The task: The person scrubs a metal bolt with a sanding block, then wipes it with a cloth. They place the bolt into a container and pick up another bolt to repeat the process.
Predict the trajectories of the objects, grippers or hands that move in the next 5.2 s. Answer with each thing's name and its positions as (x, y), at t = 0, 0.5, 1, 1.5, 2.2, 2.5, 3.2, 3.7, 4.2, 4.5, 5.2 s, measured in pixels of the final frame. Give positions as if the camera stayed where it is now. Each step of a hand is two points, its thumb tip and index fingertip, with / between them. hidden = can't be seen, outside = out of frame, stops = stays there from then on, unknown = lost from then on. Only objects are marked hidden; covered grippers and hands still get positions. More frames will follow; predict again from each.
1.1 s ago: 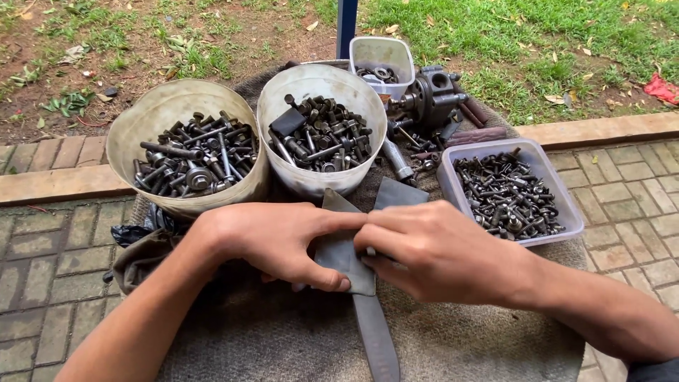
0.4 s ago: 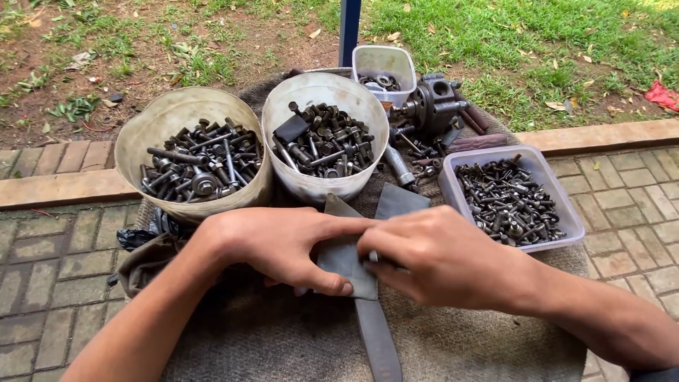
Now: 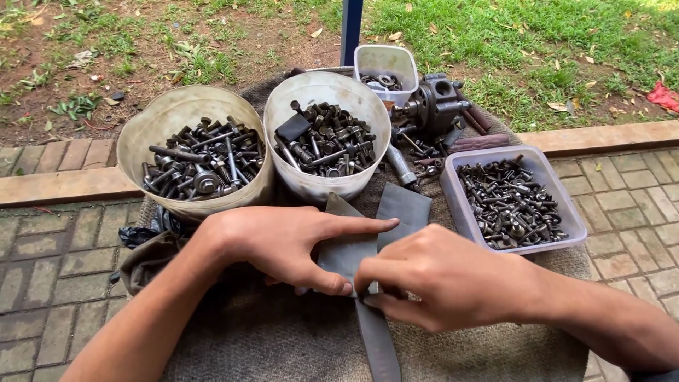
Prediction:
small metal bolt: (377, 289) (375, 290) (376, 287) (379, 292) (378, 257) (378, 256) (378, 267) (379, 281) (378, 291) (378, 259) (383, 285)
left hand: (348, 289)/(391, 222) (348, 290)/(391, 225) (349, 291)/(391, 226) (347, 290)/(389, 225) (350, 291)/(387, 240) (349, 291)/(393, 233) (349, 291)/(392, 224) stops
right hand: (367, 290)/(365, 281) (367, 292)/(360, 282) (369, 290)/(365, 281) (370, 293)/(366, 284) (371, 271)/(369, 262) (370, 261)/(372, 255) (370, 280)/(369, 274) (371, 287)/(370, 280) (371, 291)/(373, 285) (372, 270)/(376, 267) (376, 288)/(374, 280)

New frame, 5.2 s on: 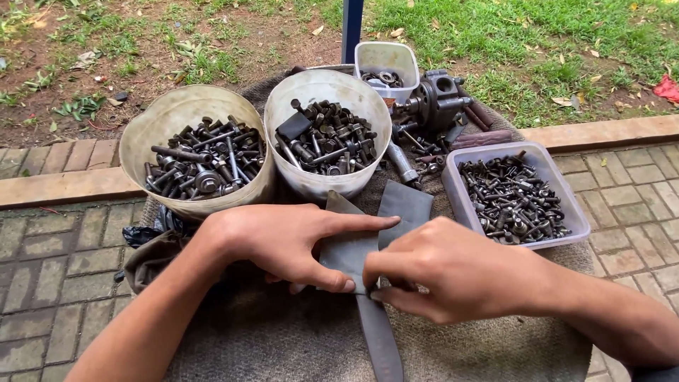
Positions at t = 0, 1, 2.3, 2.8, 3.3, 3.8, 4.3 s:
small metal bolt: (383, 283) (379, 280) (375, 233) (379, 207) (402, 232) (401, 245) (386, 238)
folded gray sandpaper pad: (348, 249) (349, 250) (358, 253) (352, 257) (341, 265) (338, 271) (346, 248)
left hand: (349, 288)/(393, 222) (350, 289)/(393, 222) (367, 245)/(376, 212) (364, 242)/(377, 213) (370, 249)/(391, 216) (363, 270)/(378, 215) (364, 239)/(375, 200)
right hand: (376, 285)/(374, 278) (370, 284)/(367, 278) (380, 235)/(379, 229) (385, 200)/(380, 196) (407, 233)/(409, 219) (405, 249)/(411, 236) (391, 242)/(388, 231)

